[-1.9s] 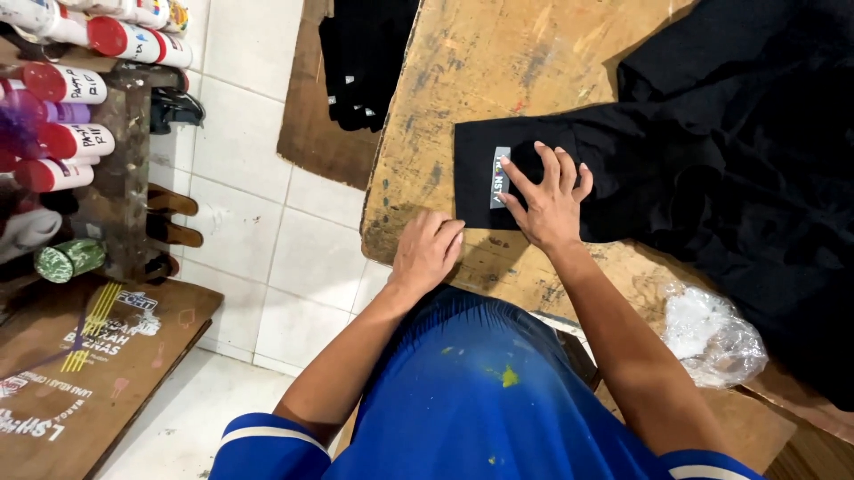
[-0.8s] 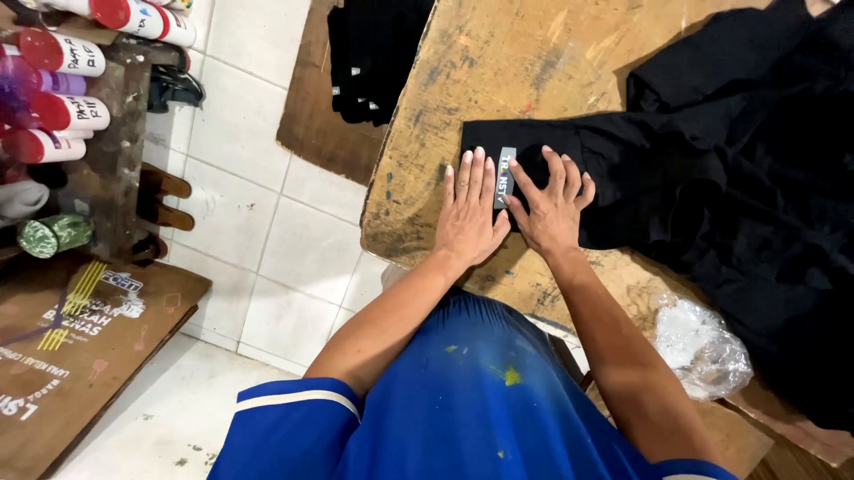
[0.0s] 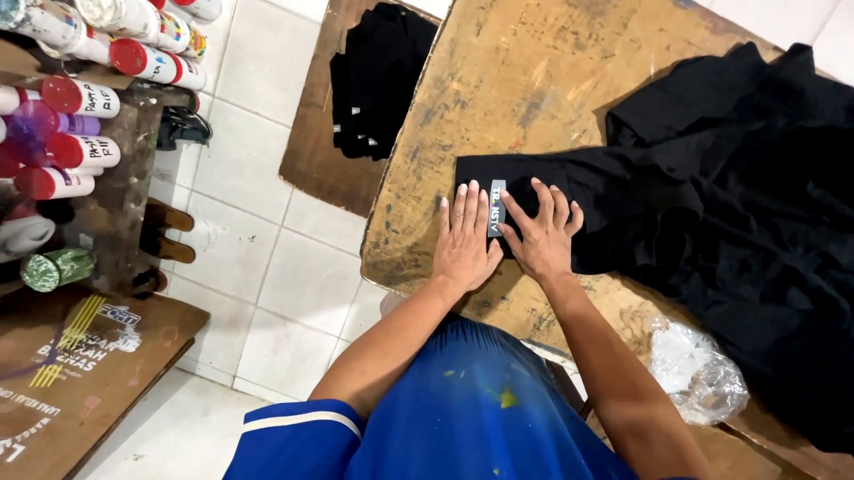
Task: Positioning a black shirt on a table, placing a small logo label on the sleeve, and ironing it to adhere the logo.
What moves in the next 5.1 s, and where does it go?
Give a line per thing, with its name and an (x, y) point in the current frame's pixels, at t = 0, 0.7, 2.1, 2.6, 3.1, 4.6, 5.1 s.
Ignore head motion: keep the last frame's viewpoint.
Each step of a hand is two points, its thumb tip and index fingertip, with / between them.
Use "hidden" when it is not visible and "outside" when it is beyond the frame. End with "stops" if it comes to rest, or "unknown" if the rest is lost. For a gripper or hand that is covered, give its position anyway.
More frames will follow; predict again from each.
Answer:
left hand: (496, 247)/(484, 194) (496, 246)/(484, 194) (497, 247)/(484, 194) (497, 246)/(484, 194) (496, 246)/(484, 194) (447, 256)/(427, 213) (447, 256)/(427, 213)

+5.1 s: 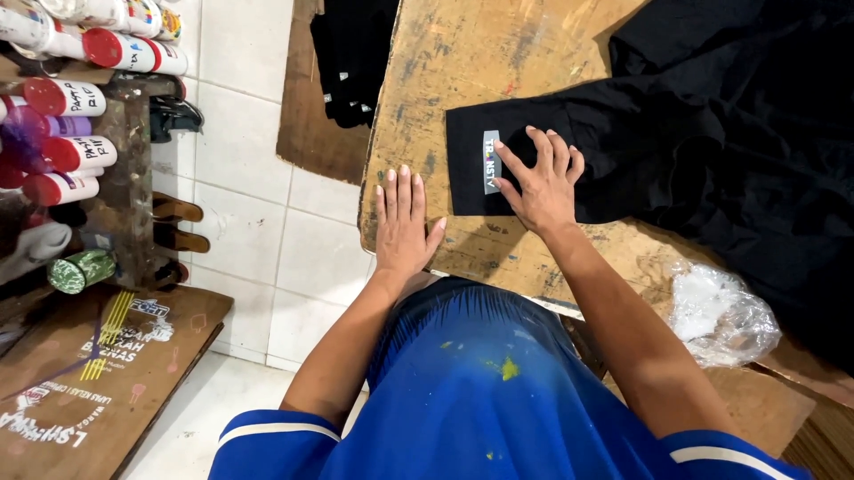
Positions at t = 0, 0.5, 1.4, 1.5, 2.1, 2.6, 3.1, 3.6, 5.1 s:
left hand: (445, 218)/(418, 175) (446, 219)/(418, 176) (445, 218)/(418, 175) (445, 218)/(418, 175) (446, 218)/(418, 175) (446, 218)/(419, 175) (446, 218)/(419, 174) (446, 219)/(421, 175) (475, 216)/(486, 171)
right hand: (496, 177)/(497, 144) (497, 177)/(498, 146) (496, 177)/(498, 146) (496, 177)/(498, 146) (496, 178)/(497, 146) (496, 177)/(497, 145) (496, 178)/(498, 145) (496, 178)/(498, 146) (516, 249)/(521, 215)

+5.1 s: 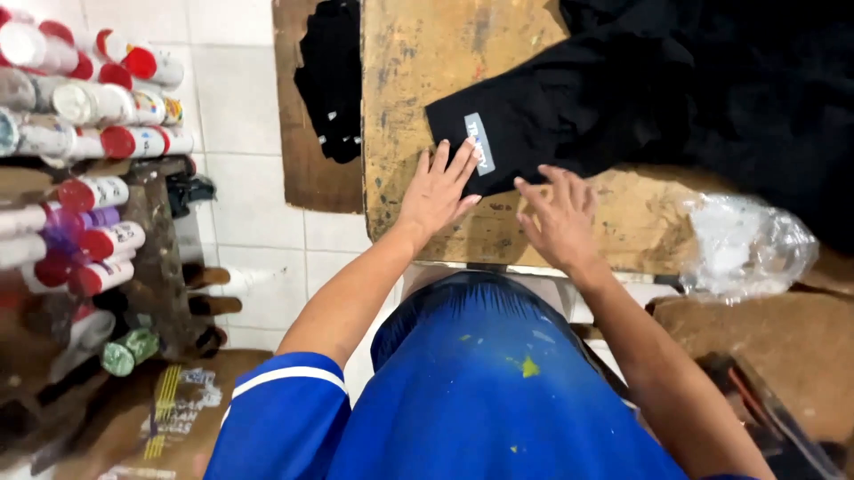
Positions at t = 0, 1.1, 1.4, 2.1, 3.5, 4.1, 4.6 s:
clothes iron: (750, 407) (758, 422) (760, 422) (598, 287) (501, 186) (491, 152) (493, 155)
right hand: (522, 218)/(519, 184) (714, 419)/(725, 424) (736, 421)/(746, 429) (606, 284)/(616, 271) (511, 190)/(540, 199) (504, 156)/(538, 163) (505, 157)/(537, 162)

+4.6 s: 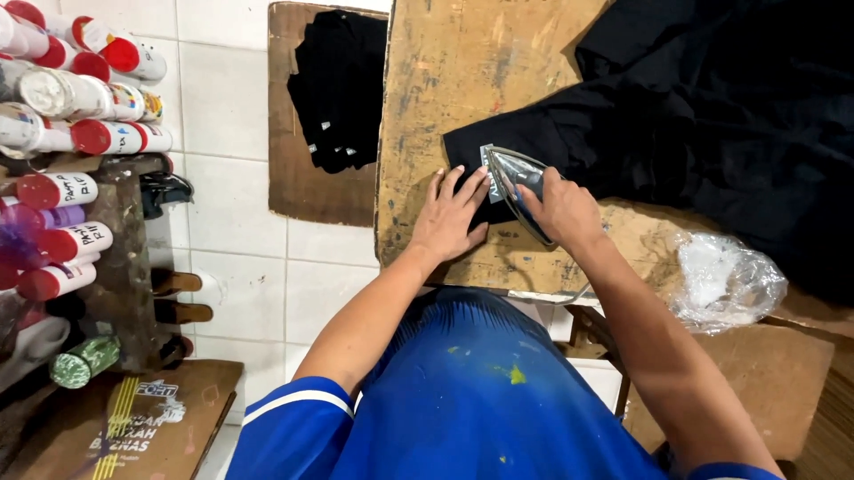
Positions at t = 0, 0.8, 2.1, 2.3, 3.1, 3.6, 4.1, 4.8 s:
clothes iron: (522, 191) (517, 191) (522, 218) (524, 217) (529, 214) (520, 207) (520, 205) (523, 181)
left hand: (483, 228)/(488, 181) (472, 219)/(470, 178) (471, 219)/(470, 178) (472, 218)/(471, 177) (471, 220)/(473, 181) (473, 219)/(473, 178) stops
right hand: (521, 189)/(549, 194) (518, 194)/(547, 199) (519, 227)/(547, 230) (516, 226)/(547, 228) (522, 223)/(547, 228) (516, 214)/(544, 217) (514, 215)/(543, 216) (521, 191)/(551, 187)

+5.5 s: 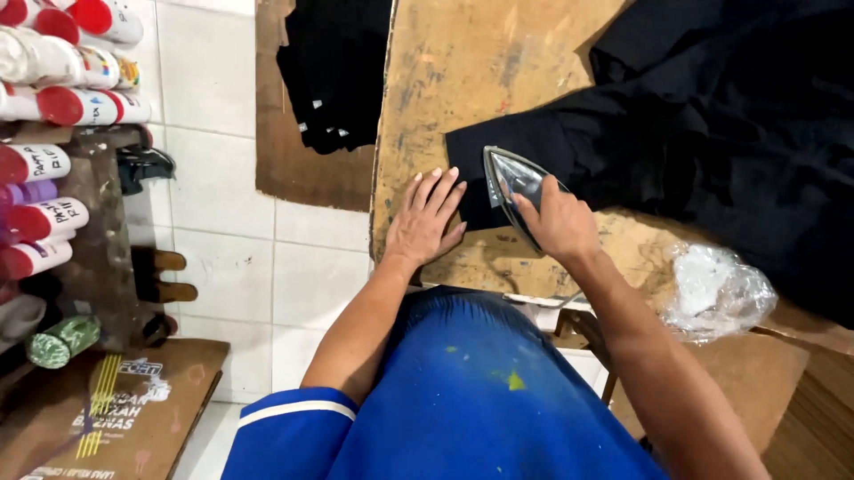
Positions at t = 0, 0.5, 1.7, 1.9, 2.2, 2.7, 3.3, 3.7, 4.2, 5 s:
clothes iron: (518, 192) (518, 236) (585, 374) (632, 415) (742, 461) (755, 463) (710, 450) (709, 446) (710, 455) hidden
black long-sleeved shirt: (721, 133) (721, 133) (721, 133) (721, 133) (721, 133) (721, 133) (721, 133) (721, 133) (721, 133) (721, 106)
left hand: (467, 222)/(465, 183) (468, 225)/(467, 187) (422, 277)/(420, 239) (401, 292)/(370, 264) (436, 310)/(424, 289) (445, 338)/(432, 314) (457, 337)/(444, 314) (475, 332)/(467, 318) (465, 240)/(458, 223) (472, 179)/(462, 178)
right hand: (519, 199)/(545, 199) (516, 241)/(539, 240) (613, 352)/(595, 376) (674, 412)/(650, 416) (769, 478)/(745, 474) (739, 465)/(720, 450) (678, 451)/(673, 443) (665, 447)/(670, 457) (615, 367)/(611, 365) (646, 154)/(653, 155)

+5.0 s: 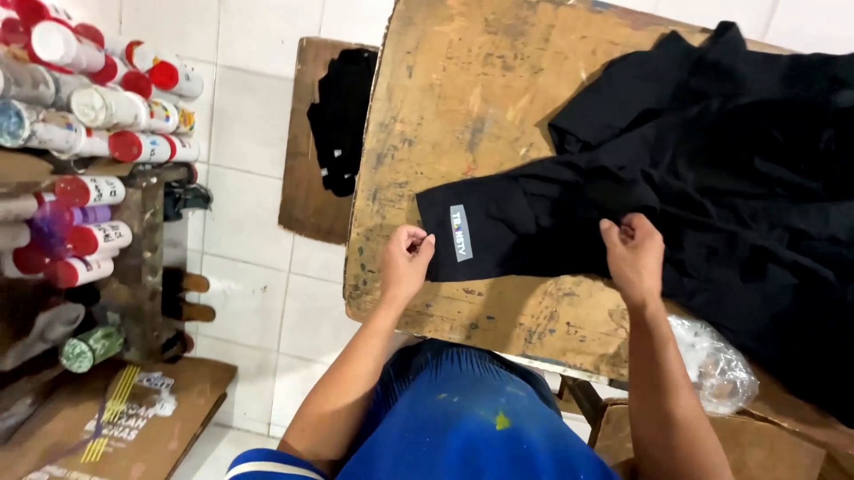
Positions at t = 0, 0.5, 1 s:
black long-sleeved shirt: (707, 180) (711, 181) (725, 184)
left hand: (432, 238)/(425, 236) (431, 244)/(422, 208) (433, 243)/(443, 216)
right hand: (606, 225)/(616, 225) (613, 225)/(620, 229) (622, 222)/(634, 223)

